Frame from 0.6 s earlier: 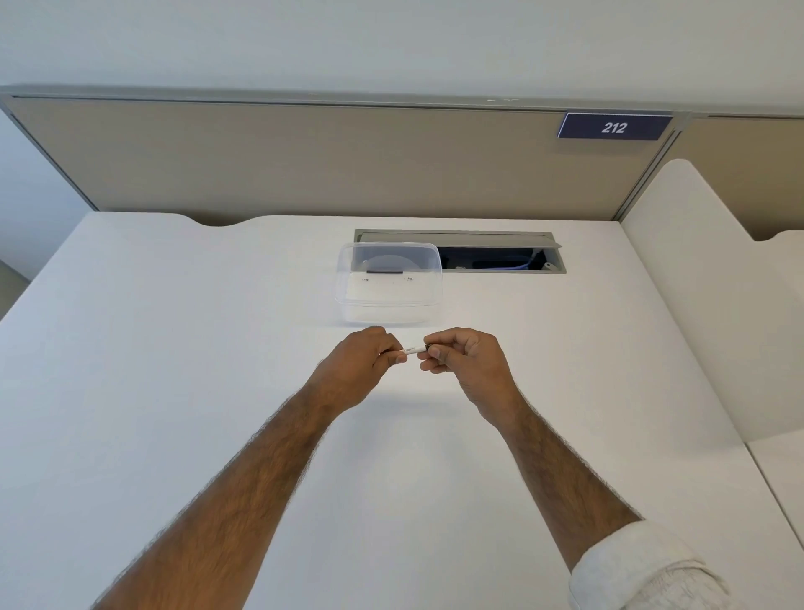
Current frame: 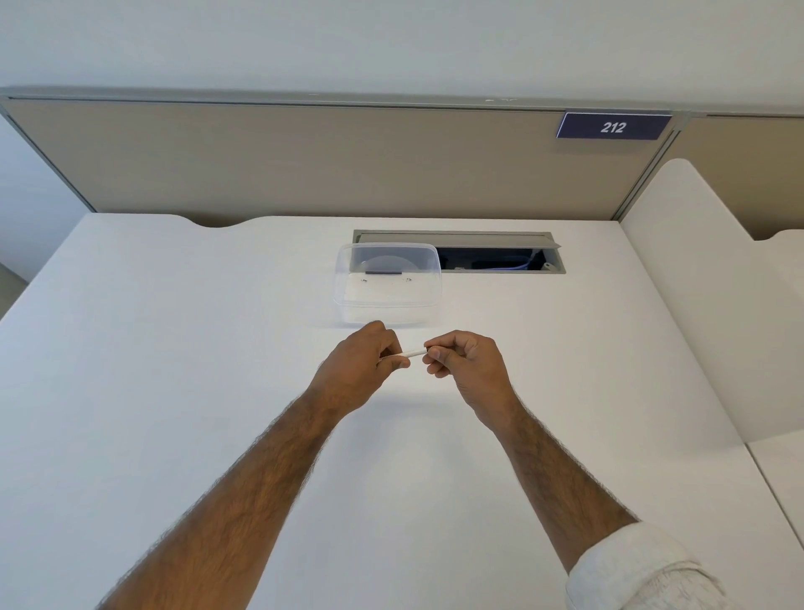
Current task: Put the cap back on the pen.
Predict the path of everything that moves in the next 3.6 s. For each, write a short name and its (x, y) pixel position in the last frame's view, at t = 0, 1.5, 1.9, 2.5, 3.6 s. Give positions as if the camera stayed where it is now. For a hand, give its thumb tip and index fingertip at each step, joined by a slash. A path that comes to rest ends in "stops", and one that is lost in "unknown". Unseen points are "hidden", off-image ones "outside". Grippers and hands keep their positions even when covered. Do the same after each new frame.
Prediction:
white pen with black cap: (407, 355) (382, 341) (379, 338) (412, 378) (417, 390)
left hand: (407, 357)/(395, 362) (382, 332)/(392, 350) (380, 328)/(390, 338) (418, 368)/(417, 385) (400, 392)/(411, 390)
right hand: (435, 352)/(427, 349) (437, 345)/(431, 343) (432, 355)/(426, 353) (415, 385)/(417, 389) (417, 392)/(423, 395)

